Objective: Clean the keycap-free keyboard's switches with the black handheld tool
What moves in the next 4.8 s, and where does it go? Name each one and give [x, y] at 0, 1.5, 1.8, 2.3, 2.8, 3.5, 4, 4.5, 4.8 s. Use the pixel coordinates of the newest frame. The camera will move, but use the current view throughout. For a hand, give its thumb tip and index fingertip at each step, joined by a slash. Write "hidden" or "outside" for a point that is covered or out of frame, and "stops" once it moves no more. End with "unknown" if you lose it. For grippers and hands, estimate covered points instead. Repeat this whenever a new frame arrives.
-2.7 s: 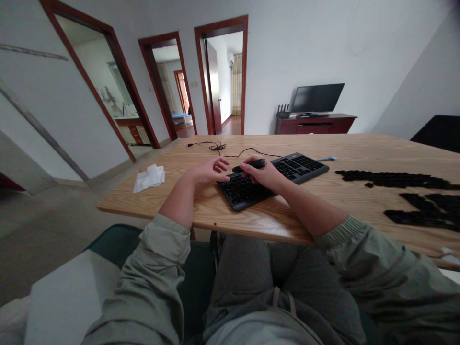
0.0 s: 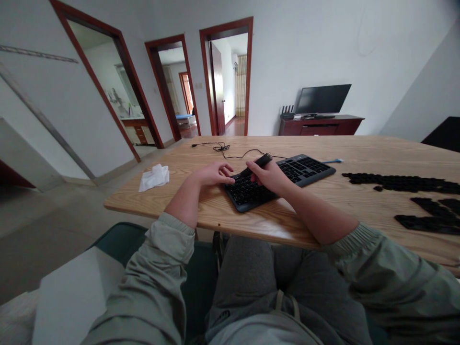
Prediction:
black handheld cleaning tool: [259, 164] [253, 168] [250, 170] [251, 171] [247, 162] [248, 163] [250, 165] [237, 148] [238, 148]
left hand: [235, 183]/[233, 173] [232, 184]/[232, 170] [232, 186]/[232, 172] [236, 184]/[240, 175] [242, 174]/[238, 172] [245, 177]/[244, 172] [246, 178]/[248, 174] [242, 162]/[241, 167] [243, 162]/[245, 162]
right hand: [246, 162]/[250, 174] [242, 168]/[244, 170] [239, 173]/[240, 171] [243, 177]/[240, 171] [242, 174]/[246, 176] [244, 169]/[247, 177] [245, 169]/[244, 174] [241, 178]/[237, 177] [238, 178]/[235, 177]

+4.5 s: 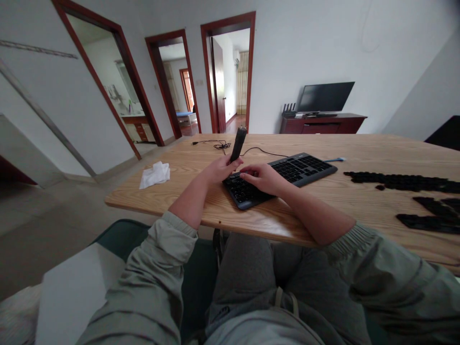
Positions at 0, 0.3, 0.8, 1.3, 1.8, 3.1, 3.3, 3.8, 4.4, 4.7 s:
black handheld cleaning tool: [238, 146] [239, 145] [250, 155] [266, 151] [262, 161] [257, 167] [257, 167] [259, 168] [254, 168] [256, 166]
left hand: [243, 159]/[242, 164] [243, 159]/[246, 160] [248, 168]/[246, 164] [246, 167]/[246, 171] [242, 173]/[238, 171] [231, 182]/[233, 182] stops
right hand: [241, 176]/[237, 175] [238, 175]/[235, 174] [245, 157]/[246, 162] [253, 151]/[256, 162] [245, 169]/[242, 163] [239, 173]/[243, 174] [240, 172]/[243, 173] [241, 174]/[246, 175] [237, 174]/[242, 175] [239, 171]/[243, 172]

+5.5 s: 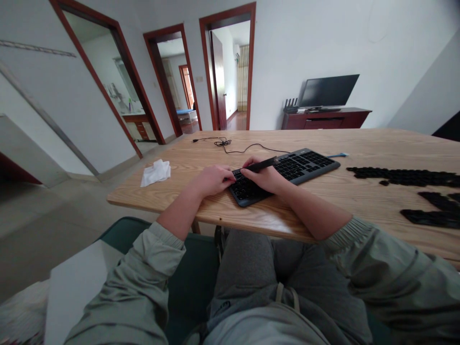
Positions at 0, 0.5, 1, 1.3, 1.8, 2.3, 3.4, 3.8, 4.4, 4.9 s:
black handheld cleaning tool: [260, 166] [262, 170] [260, 171] [267, 164] [269, 162] [269, 163] [265, 166] [266, 164] [258, 160] [255, 156]
left hand: [233, 182]/[236, 185] [228, 181]/[228, 178] [232, 182]/[233, 179] [232, 184]/[239, 178] [234, 184]/[240, 180] [234, 184]/[242, 180] [227, 175]/[230, 168] [229, 175]/[233, 167] [227, 174]/[235, 171] [228, 175]/[236, 175]
right hand: [242, 171]/[244, 169] [244, 176]/[244, 174] [245, 176]/[243, 171] [248, 171]/[247, 163] [251, 159]/[250, 166] [249, 165]/[250, 165] [244, 172]/[243, 167] [245, 170]/[244, 170] [238, 169]/[242, 178] [236, 168]/[239, 177]

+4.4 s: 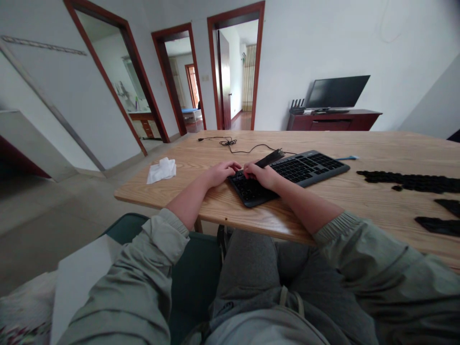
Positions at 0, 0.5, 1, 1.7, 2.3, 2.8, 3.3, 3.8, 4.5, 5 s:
black handheld cleaning tool: [267, 160] [263, 156] [266, 161] [260, 160] [260, 162] [260, 156] [254, 151] [251, 151] [248, 152] [245, 150]
left hand: [234, 173]/[242, 170] [234, 175]/[243, 175] [238, 174]/[243, 177] [239, 173]/[243, 175] [238, 173]/[244, 175] [236, 175]/[244, 176] [244, 176]/[247, 177] [246, 175]/[250, 171] [245, 171]/[249, 161] [257, 147]/[254, 149]
right hand: [246, 169]/[249, 178] [244, 167]/[246, 177] [245, 168]/[248, 175] [241, 170]/[244, 176] [241, 171]/[242, 175] [244, 168]/[248, 176] [236, 158]/[240, 171] [239, 162]/[240, 168] [241, 164]/[242, 166] [240, 173]/[247, 173]

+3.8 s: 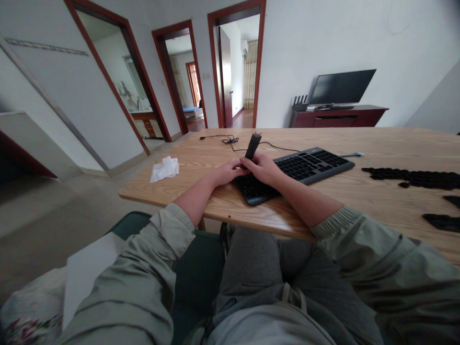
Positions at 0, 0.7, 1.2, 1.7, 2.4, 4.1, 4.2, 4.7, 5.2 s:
black handheld cleaning tool: [252, 149] [249, 149] [246, 148] [235, 152] [212, 146] [217, 145] stops
left hand: [248, 172]/[252, 169] [247, 169]/[250, 158] [258, 145]/[255, 146] [246, 141]/[238, 149] [213, 128]/[213, 141] [221, 131]/[217, 141] stops
right hand: [241, 159]/[241, 166] [242, 161]/[243, 163] [241, 171]/[248, 171] [245, 180]/[239, 177] [246, 177]/[243, 151] [417, 172]/[416, 175] [415, 174]/[416, 180] [419, 181]/[418, 186] [424, 179]/[419, 185]

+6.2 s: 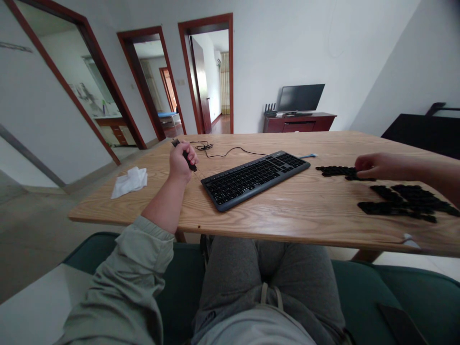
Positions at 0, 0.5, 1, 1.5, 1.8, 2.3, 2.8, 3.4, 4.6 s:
black handheld cleaning tool: [185, 155] [185, 155] [198, 157] [217, 161] [230, 164] stops
left hand: [189, 143]/[186, 152] [188, 142]/[185, 151] [206, 148]/[203, 154] [206, 154]/[208, 157] [211, 180]/[211, 179] [209, 181]/[210, 179] [208, 181]/[209, 179] [207, 188]/[208, 186] [209, 186]/[211, 185]
right hand: [356, 175]/[356, 176] [344, 179]/[345, 181] [256, 167]/[255, 167] [208, 175]/[211, 173] [216, 171]/[219, 171] [215, 172]/[217, 174] [215, 175]/[216, 176] [212, 173]/[215, 174] [213, 170]/[217, 180]

